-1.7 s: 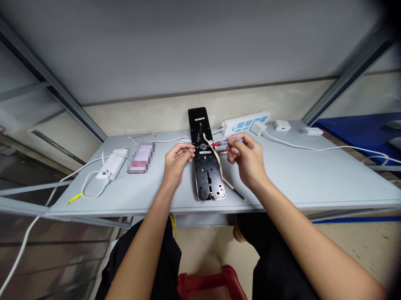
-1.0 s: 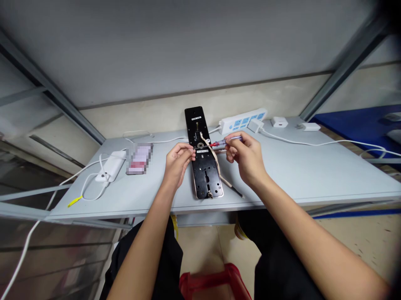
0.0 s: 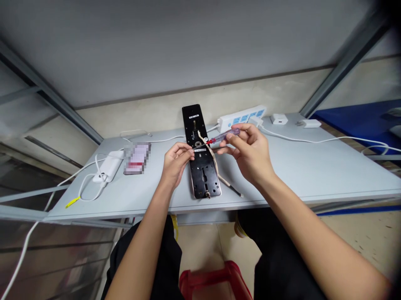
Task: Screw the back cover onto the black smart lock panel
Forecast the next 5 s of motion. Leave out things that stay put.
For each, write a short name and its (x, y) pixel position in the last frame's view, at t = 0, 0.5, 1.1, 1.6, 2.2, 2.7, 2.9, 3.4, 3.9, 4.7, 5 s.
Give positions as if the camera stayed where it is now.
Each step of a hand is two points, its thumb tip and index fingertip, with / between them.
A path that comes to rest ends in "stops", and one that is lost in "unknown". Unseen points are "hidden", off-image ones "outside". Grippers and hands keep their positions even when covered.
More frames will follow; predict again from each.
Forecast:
purple and red screwdriver: (219, 137) (220, 137) (223, 137) (217, 140) (214, 142) stops
left hand: (196, 151)/(190, 150) (196, 152)/(191, 148) (195, 158)/(194, 153) (201, 159)/(204, 153) stops
right hand: (225, 136)/(234, 131) (225, 136)/(232, 134) (228, 134)/(236, 133) (215, 139)/(224, 135) (212, 142)/(219, 137) (213, 142)/(219, 138) (212, 143)/(219, 138) (211, 142)/(219, 137) (205, 140)/(221, 135) (210, 136)/(215, 129) (211, 135)/(226, 136)

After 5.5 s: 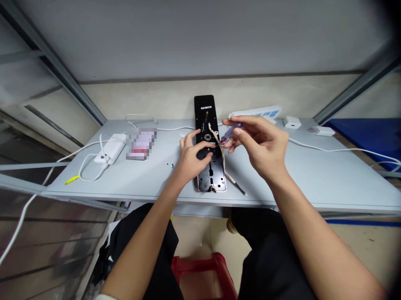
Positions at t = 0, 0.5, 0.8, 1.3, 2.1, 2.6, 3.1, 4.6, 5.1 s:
purple and red screwdriver: (227, 136) (227, 137) (227, 133) (226, 130) (224, 139) (222, 136) (224, 139) (238, 139) (240, 138)
left hand: (207, 153)/(213, 148) (207, 154)/(213, 149) (207, 154)/(214, 148) (210, 153)/(195, 138) (211, 154)/(201, 141) (211, 154)/(201, 141) (210, 154)/(201, 141) (201, 153)/(210, 149) (215, 153)/(219, 151)
right hand: (232, 131)/(231, 122) (227, 131)/(238, 130) (224, 127)/(235, 124) (224, 131)/(229, 132) (230, 137)/(230, 140) (222, 135)/(230, 138) (223, 140)/(225, 142) (236, 143)/(237, 144) (238, 141)/(241, 142)

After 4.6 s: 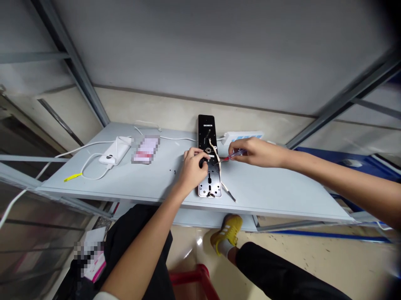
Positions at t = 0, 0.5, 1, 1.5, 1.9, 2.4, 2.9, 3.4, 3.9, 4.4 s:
purple and red screwdriver: (234, 155) (236, 155) (241, 153) (239, 153) (243, 150) (240, 137) (236, 130) (231, 141) (229, 141) (227, 142)
left hand: (202, 163)/(210, 160) (213, 164)/(217, 163) (216, 161)/(220, 160) (216, 161)/(219, 160) (221, 160)/(224, 161) (218, 155)/(220, 156) (209, 156)/(211, 151) (208, 161)/(213, 158) stops
right hand: (233, 158)/(232, 159) (235, 157)/(236, 157) (238, 156)/(240, 157) (237, 156)/(240, 156) (246, 140)/(250, 144) (243, 134)/(245, 131) (237, 127)/(237, 124) (230, 141)/(229, 135) stops

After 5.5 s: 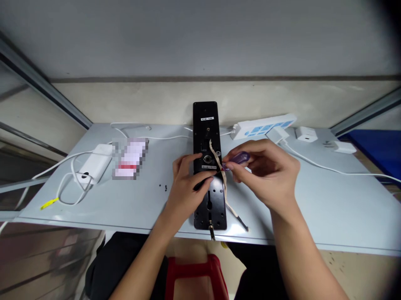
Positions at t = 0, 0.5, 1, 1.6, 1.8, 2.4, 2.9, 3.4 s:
purple and red screwdriver: (234, 162) (229, 163) (233, 165) (233, 171) (232, 172) (231, 175) (232, 172) (229, 177)
right hand: (223, 166)/(234, 159) (227, 161)/(228, 147) (225, 168)/(236, 158) (229, 165)/(239, 156) (232, 165)/(236, 163) (229, 168)/(245, 170) (234, 159)/(253, 167) (227, 166)/(248, 166)

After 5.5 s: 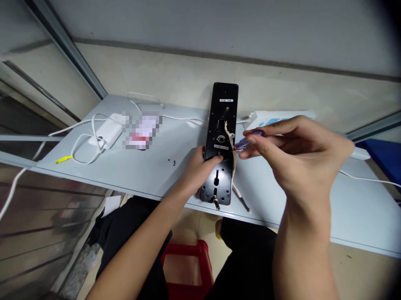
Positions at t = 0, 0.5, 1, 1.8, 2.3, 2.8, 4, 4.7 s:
purple and red screwdriver: (245, 142) (249, 141) (244, 147) (229, 145) (178, 156) (222, 134) (244, 146) (245, 149)
small black screw: (169, 160) (169, 160) (169, 160) (169, 160) (170, 160) (190, 130) (212, 134) (210, 139)
right hand: (245, 135)/(261, 137) (253, 142)/(251, 141) (242, 148)/(251, 155) (231, 145)/(238, 155) (178, 155)/(184, 159) (220, 134)/(222, 143) (247, 143)/(244, 157) (249, 149)/(244, 158)

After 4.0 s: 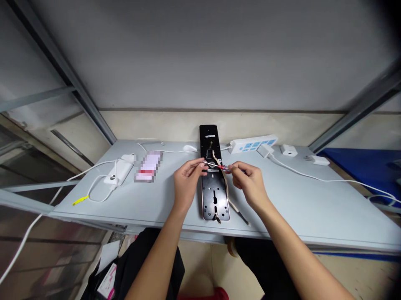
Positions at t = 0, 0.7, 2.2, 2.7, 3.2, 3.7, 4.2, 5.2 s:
purple and red screwdriver: (227, 168) (228, 170) (226, 161) (229, 160) (223, 149) (219, 147) (216, 148) (215, 149)
left hand: (205, 162)/(204, 160) (206, 164)/(200, 165) (202, 164)/(196, 163) (197, 165)/(195, 164) (205, 165)/(200, 160) stops
right hand: (228, 166)/(230, 176) (230, 170)/(229, 177) (235, 165)/(237, 158) (240, 162)/(241, 158) (225, 146)/(227, 141) (219, 146)/(219, 141) (215, 148)/(215, 143) (215, 149)/(215, 144)

